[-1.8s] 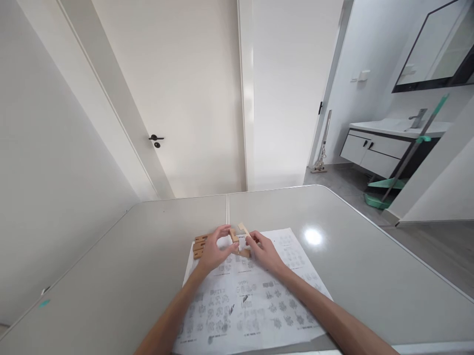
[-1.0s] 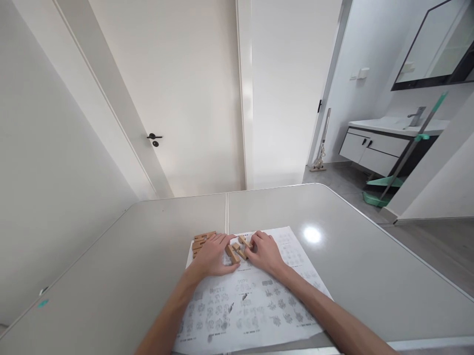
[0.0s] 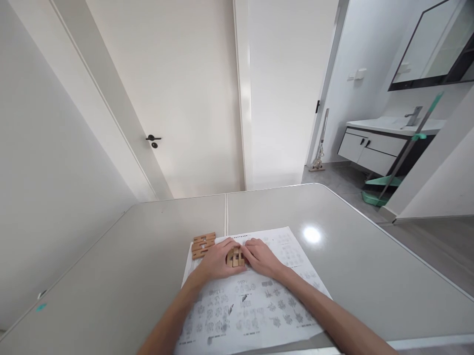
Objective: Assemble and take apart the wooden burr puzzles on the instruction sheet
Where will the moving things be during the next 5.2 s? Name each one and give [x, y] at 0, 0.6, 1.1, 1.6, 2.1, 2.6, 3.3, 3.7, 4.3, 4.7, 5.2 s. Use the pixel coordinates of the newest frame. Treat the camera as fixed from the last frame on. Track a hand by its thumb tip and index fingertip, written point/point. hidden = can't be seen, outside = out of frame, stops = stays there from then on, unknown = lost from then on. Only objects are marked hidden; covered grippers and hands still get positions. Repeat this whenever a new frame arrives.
light wooden burr puzzle: [236, 257] [195, 270] stops
reddish-brown wooden cross puzzle: [204, 244] [204, 244] [204, 244] [204, 244] [204, 244] [204, 244] [204, 243] [205, 244] [213, 243] [227, 248] [236, 248]
reddish-brown notched wooden slat: [201, 254] [201, 254] [201, 254] [201, 254] [201, 254] [201, 254] [201, 254] [203, 252] [212, 252] [225, 257] [240, 261]
left hand: [244, 270]/[244, 250] [205, 271]/[196, 262] [188, 233]/[186, 235] [189, 237]/[189, 241] [190, 238]/[190, 241] [190, 238]/[190, 241] [203, 251]/[203, 242] [201, 251]/[200, 245] [209, 250]/[205, 245] [222, 256]/[218, 249] [238, 251]/[237, 248]
right hand: [242, 245]/[247, 264] [241, 247]/[248, 268] [241, 247]/[248, 268] [240, 249]/[248, 268] [240, 250]/[249, 267] [240, 250]/[250, 266] [240, 249]/[248, 266] [239, 249]/[248, 266] [239, 249]/[248, 266] [240, 247]/[246, 261] [243, 246]/[244, 248]

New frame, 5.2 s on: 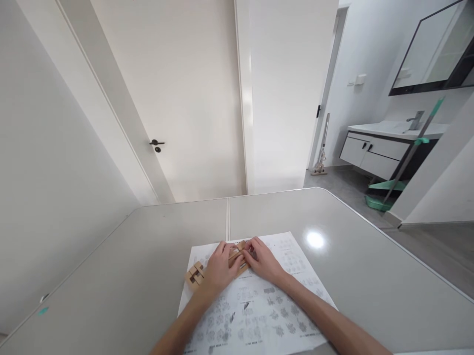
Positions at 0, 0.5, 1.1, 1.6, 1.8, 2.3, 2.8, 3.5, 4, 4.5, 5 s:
reddish-brown wooden cross puzzle: [238, 253] [240, 256] [241, 258] [235, 240] [234, 234] [240, 241] [240, 244] [244, 252] [239, 244] [240, 247] [243, 248]
left hand: [240, 256]/[239, 253] [233, 249]/[236, 244] [235, 249]/[234, 254] [226, 239]/[228, 247] [227, 239]/[231, 242] [234, 245]/[237, 248] [236, 247]/[236, 249] [239, 250]/[239, 255] [232, 243]/[232, 250] [238, 247]/[238, 254] [237, 246]/[238, 253]
right hand: [246, 251]/[246, 253] [246, 255]/[245, 252] [240, 285]/[244, 269] [239, 272]/[244, 263] [248, 243]/[249, 245] [253, 235]/[249, 236] [255, 233]/[248, 232] [251, 238]/[247, 238] [248, 241]/[240, 238] [241, 248]/[239, 257] [245, 247]/[241, 250]

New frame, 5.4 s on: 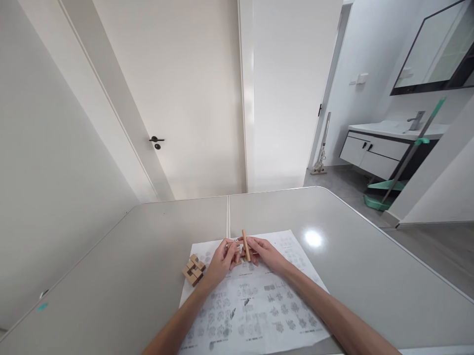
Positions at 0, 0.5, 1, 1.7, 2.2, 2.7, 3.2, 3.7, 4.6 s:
reddish-brown wooden cross puzzle: [244, 246] [244, 246] [243, 250] [231, 236] [229, 234] [231, 235] [231, 235] [235, 237] [236, 237]
reddish-brown notched wooden slat: hidden hidden hidden [239, 259] [241, 251] [254, 235] [260, 244] [247, 235] [244, 234]
left hand: [238, 243]/[238, 250] [239, 244]/[239, 252] [241, 247]/[241, 255] [229, 238]/[232, 244] [227, 237]/[231, 242] [229, 238]/[235, 238] [230, 239]/[235, 240] [234, 242]/[239, 241] [234, 242]/[236, 236]
right hand: [249, 239]/[237, 243] [248, 239]/[237, 246] [247, 241]/[238, 254] [240, 264]/[239, 254] [243, 251]/[245, 256] [252, 233]/[251, 237] [256, 231]/[254, 240] [257, 231]/[256, 237] [254, 234]/[251, 238]

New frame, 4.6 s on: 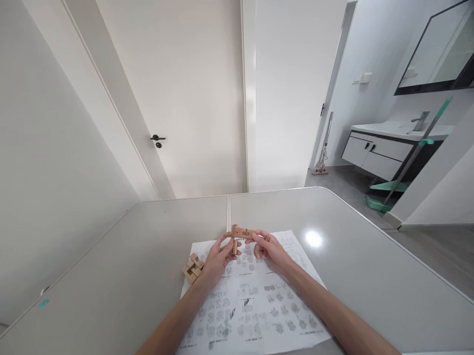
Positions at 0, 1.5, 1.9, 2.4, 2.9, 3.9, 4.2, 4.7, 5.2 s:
reddish-brown wooden cross puzzle: [236, 237] [238, 243] [240, 243] [241, 237] [240, 236] [273, 229] stops
reddish-brown notched wooden slat: [244, 234] [240, 241] [240, 242] [242, 235] [240, 236] [273, 229] stops
left hand: [234, 242]/[236, 236] [236, 245]/[240, 234] [237, 244]/[241, 233] [237, 246]/[236, 230] [234, 241]/[238, 234] [235, 240]/[241, 242] [246, 251]/[250, 257] [211, 276]/[202, 248] [205, 269]/[195, 259]
right hand: [254, 234]/[251, 238] [250, 240]/[247, 241] [249, 242]/[247, 243] [251, 239]/[251, 239] [249, 242]/[251, 245] [269, 226]/[268, 231] [258, 232]/[259, 237] [249, 240]/[250, 245] [247, 241]/[249, 247]

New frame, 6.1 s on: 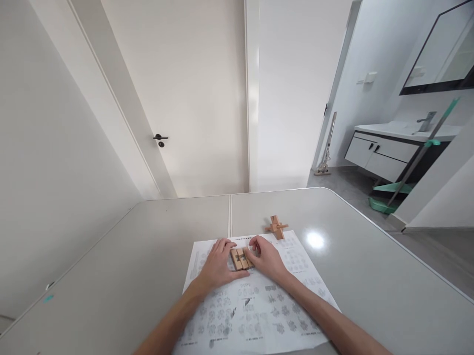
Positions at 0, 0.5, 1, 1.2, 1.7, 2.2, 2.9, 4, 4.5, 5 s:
light wooden burr puzzle: [239, 258] [237, 256] [235, 248] [235, 247] [237, 249] [236, 249] [236, 249] [230, 239] stops
light notched wooden bar: [242, 258] [240, 258] [240, 258] [240, 258] [240, 258] [240, 258] [240, 258] [241, 256] [246, 241] [242, 247]
left hand: [248, 276]/[240, 249] [242, 271]/[239, 247] [241, 260]/[236, 237] [242, 259]/[237, 237] [246, 263]/[241, 241] [246, 264]/[240, 242] [246, 265]/[241, 243] [240, 251]/[233, 232] [238, 249]/[230, 231] [235, 247]/[232, 233]
right hand: [248, 249]/[251, 249] [250, 257]/[251, 254] [251, 239]/[252, 247] [251, 239]/[248, 248] [244, 249]/[245, 248] [245, 249]/[247, 249] [245, 248]/[247, 249] [239, 269]/[239, 246] [249, 240]/[242, 236] [246, 250]/[241, 247]

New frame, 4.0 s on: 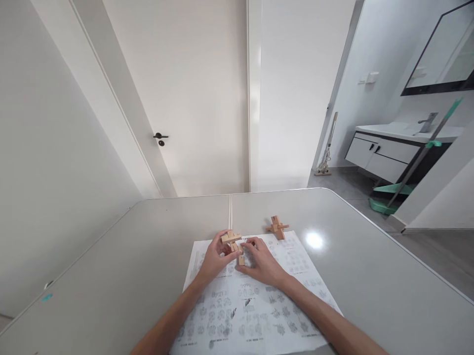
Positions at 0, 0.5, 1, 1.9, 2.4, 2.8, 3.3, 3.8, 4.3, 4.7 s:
light wooden burr puzzle: [231, 240] [230, 239] [229, 240] [227, 243] [229, 245] [230, 244] [235, 246] [237, 250] stops
light notched wooden bar: [241, 256] [246, 241] [242, 247] [240, 249] [243, 249] [242, 249] [244, 248] [243, 252] [242, 251] [240, 248]
left hand: [241, 251]/[233, 232] [238, 249]/[230, 231] [236, 247]/[233, 233] [225, 235]/[231, 235] [226, 236]/[231, 236] [231, 241]/[232, 235] [243, 258]/[237, 237] [245, 261]/[243, 241] stops
right hand: [240, 270]/[239, 246] [250, 240]/[243, 236] [247, 251]/[241, 247] [246, 253]/[241, 250] [245, 254]/[240, 249] [246, 253]/[244, 250] [248, 249]/[244, 245] [247, 253]/[242, 250] [246, 255]/[241, 252] [250, 245]/[245, 242]

